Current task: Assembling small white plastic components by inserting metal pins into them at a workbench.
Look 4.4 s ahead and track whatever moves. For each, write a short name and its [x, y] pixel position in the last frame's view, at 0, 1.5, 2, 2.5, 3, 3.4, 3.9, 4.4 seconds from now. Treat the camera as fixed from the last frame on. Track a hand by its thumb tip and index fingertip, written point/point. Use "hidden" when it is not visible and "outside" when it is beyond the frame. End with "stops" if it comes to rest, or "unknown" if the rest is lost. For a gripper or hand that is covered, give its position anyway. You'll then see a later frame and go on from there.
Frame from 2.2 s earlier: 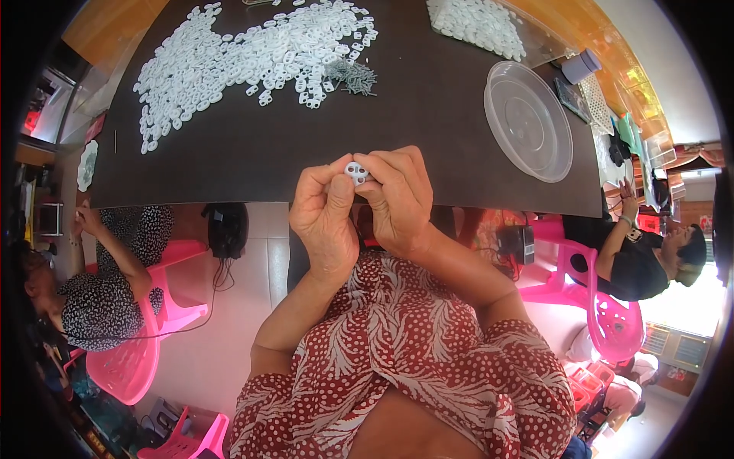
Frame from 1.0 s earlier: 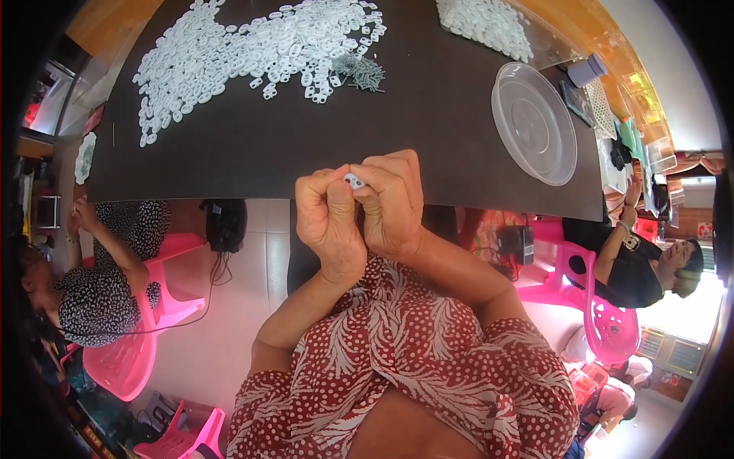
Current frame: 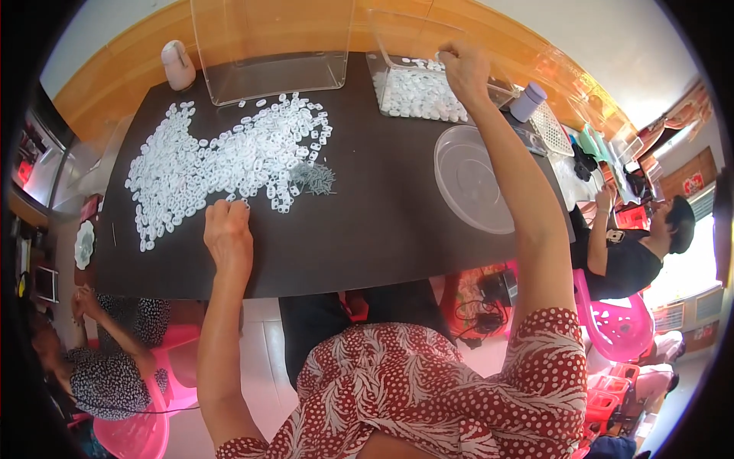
white two-hole plastic insert: hidden [242, 209] [303, 239] [307, 249] [306, 251] stops
small metal spring pin: hidden hidden [318, 233] [314, 249] [314, 252] stops
left hand: [245, 210]/[244, 211] [243, 209]/[240, 205] [299, 238]/[303, 235] [306, 249]/[309, 245] [307, 250]/[310, 248] stops
right hand: [441, 53]/[440, 51] [338, 188]/[341, 189] [323, 235]/[321, 225] [320, 249]/[317, 238] [321, 253]/[318, 242] stops

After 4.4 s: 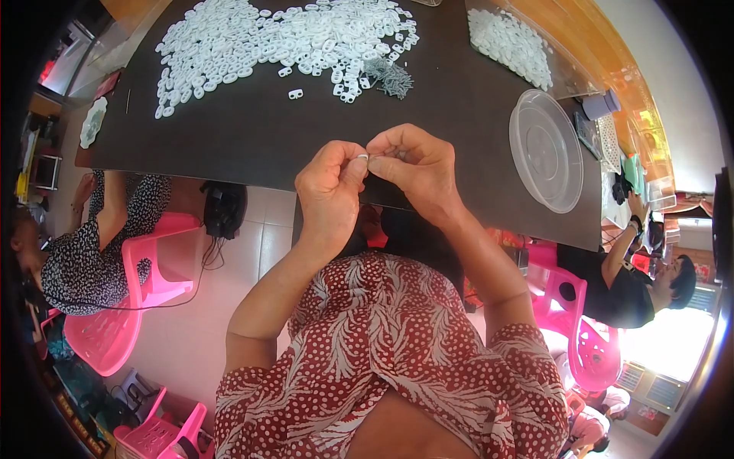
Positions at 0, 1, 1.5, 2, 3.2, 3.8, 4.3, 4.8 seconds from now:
white two-hole plastic insert: [362, 157] [358, 146] [335, 123] [329, 130] [353, 148] [353, 156] [355, 157] [365, 161]
small metal spring pin: [368, 160] [362, 145] [345, 122] [339, 127] [362, 145] [360, 152] hidden hidden
white oval plastic shell: hidden hidden hidden hidden [374, 137] [366, 146] [363, 150] [367, 153]
left hand: [365, 157]/[367, 156] [359, 148]/[363, 147] [332, 123]/[336, 118] [323, 131]/[328, 124] [353, 151]/[355, 139] [355, 160]/[354, 148] [360, 161]/[354, 143] [362, 161]/[362, 140]
right hand: [374, 160]/[375, 150] [369, 144]/[374, 147] [351, 76]/[355, 73] [329, 86]/[330, 82] [382, 132]/[374, 125] [376, 141]/[370, 134] [375, 151]/[369, 143] [378, 157]/[373, 151]

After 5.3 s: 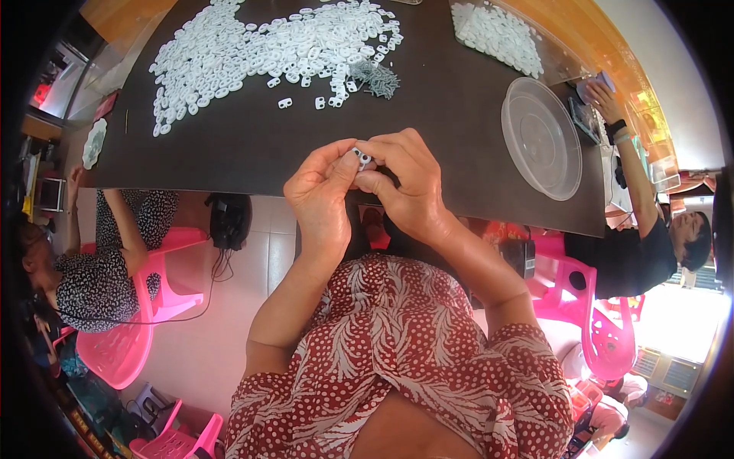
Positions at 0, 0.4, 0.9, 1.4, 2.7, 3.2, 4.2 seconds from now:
white two-hole plastic insert: [359, 164] [363, 167] [365, 171] [356, 172] [352, 177] [351, 180] [544, 13]
white oval plastic shell: [361, 156] [366, 159] [365, 162] [355, 163] [352, 171] [351, 177] [544, 13]
left hand: [349, 152]/[352, 141] [350, 156]/[359, 149] [351, 165]/[356, 148] [338, 168]/[345, 155] [333, 178]/[338, 162] [335, 181]/[343, 173] [316, 114]/[317, 109]
right hand: [368, 169]/[364, 148] [372, 174]/[372, 151] [368, 177]/[372, 155] [356, 181]/[361, 153] [344, 186]/[359, 159] [347, 184]/[358, 167] [542, 12]/[545, 7]

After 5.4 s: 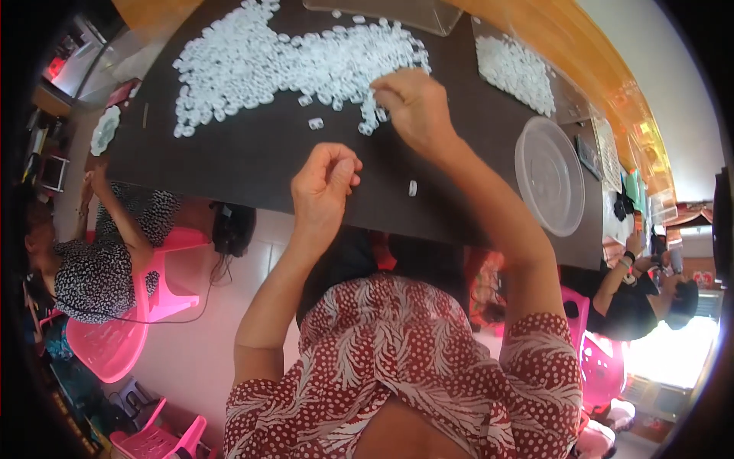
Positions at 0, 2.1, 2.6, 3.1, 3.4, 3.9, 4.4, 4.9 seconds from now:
white two-hole plastic insert: [413, 187] [375, 179] [374, 178] [374, 179] [374, 179] [372, 178] [370, 180] [370, 188]
small metal spring pin: hidden hidden hidden hidden hidden hidden [380, 169] [377, 189]
left hand: [351, 161]/[353, 160] [376, 181]/[375, 174] [374, 178]/[373, 173] [373, 181]/[374, 174] [373, 181]/[374, 174] [373, 179]/[373, 173] [368, 180]/[373, 169] [371, 190]/[371, 177]
right hand: [381, 95]/[378, 88] [409, 132]/[404, 125] [396, 135]/[391, 130] [399, 136]/[394, 130] [402, 140]/[398, 134] [391, 141]/[394, 140] [390, 173]/[392, 165] [384, 190]/[386, 180]

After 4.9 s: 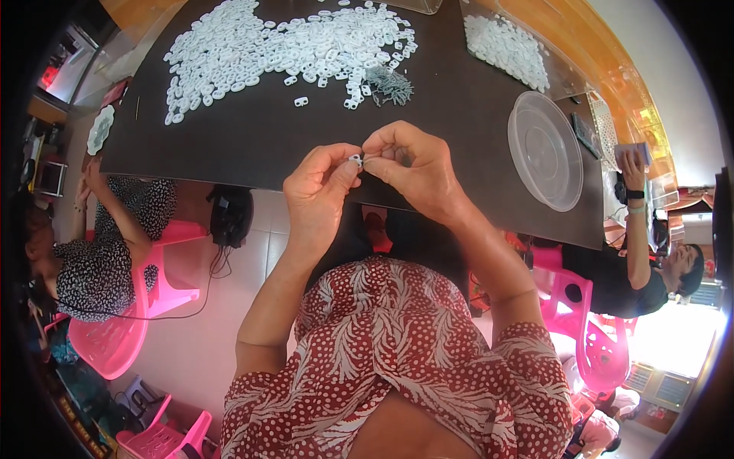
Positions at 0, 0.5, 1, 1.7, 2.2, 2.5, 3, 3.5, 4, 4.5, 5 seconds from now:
white two-hole plastic insert: [356, 160] [353, 163] [352, 165] [341, 153] [314, 134] [316, 137] [315, 140] [321, 140] [346, 148] stops
small metal spring pin: [362, 161] [361, 164] [357, 164] [347, 150] [323, 129] [325, 133] [324, 137] [328, 133] [354, 142] [352, 148] hidden
white oval plastic shell: hidden hidden hidden hidden hidden [300, 94] [291, 97] [348, 120] [360, 132] [355, 140] [352, 146]
left hand: [357, 162]/[357, 149] [355, 165]/[355, 154] [353, 166]/[354, 157] [343, 155]/[344, 144] [313, 136]/[313, 125] [314, 140]/[316, 128] [314, 144]/[316, 131] [320, 141]/[320, 125] [348, 152]/[347, 136] stops
right hand: [370, 161]/[372, 151] [369, 166]/[368, 154] [361, 165]/[364, 153] [354, 147]/[356, 146] [330, 77]/[325, 71] [326, 83]/[323, 80] [293, 93]/[298, 88] [353, 116]/[348, 112] [368, 127]/[363, 123] [364, 138]/[360, 130] [364, 148]/[359, 142]

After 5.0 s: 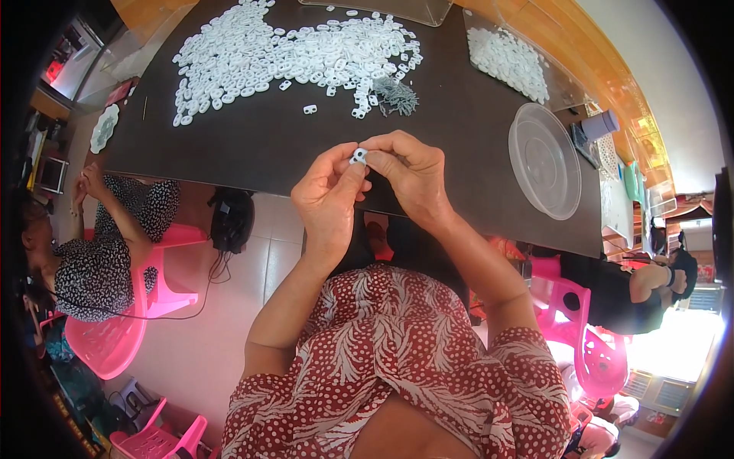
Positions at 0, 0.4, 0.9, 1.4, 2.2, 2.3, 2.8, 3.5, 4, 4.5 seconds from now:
white two-hole plastic insert: [356, 162] [359, 164] [364, 168] [364, 173] [359, 178] [360, 179] [361, 183] [358, 191] [367, 178] hidden
white oval plastic shell: [360, 155] [361, 157] [365, 162] [367, 164] [359, 172] [360, 174] [361, 179] [358, 189] [367, 176] hidden
left hand: [360, 165]/[355, 144] [352, 162]/[353, 145] [355, 165]/[358, 150] [356, 170]/[360, 151] [349, 176]/[353, 160] [349, 176]/[353, 161] [347, 182]/[352, 170] [346, 193]/[349, 181] [353, 177]/[358, 164] [297, 116]/[305, 111]
right hand: [372, 157]/[367, 151] [370, 170]/[364, 155] [370, 177]/[368, 156] [373, 179]/[372, 160] [365, 189]/[367, 164] [363, 189]/[368, 165] [360, 192]/[369, 168] [357, 198]/[367, 177] [367, 185]/[371, 170] [537, 58]/[537, 52]

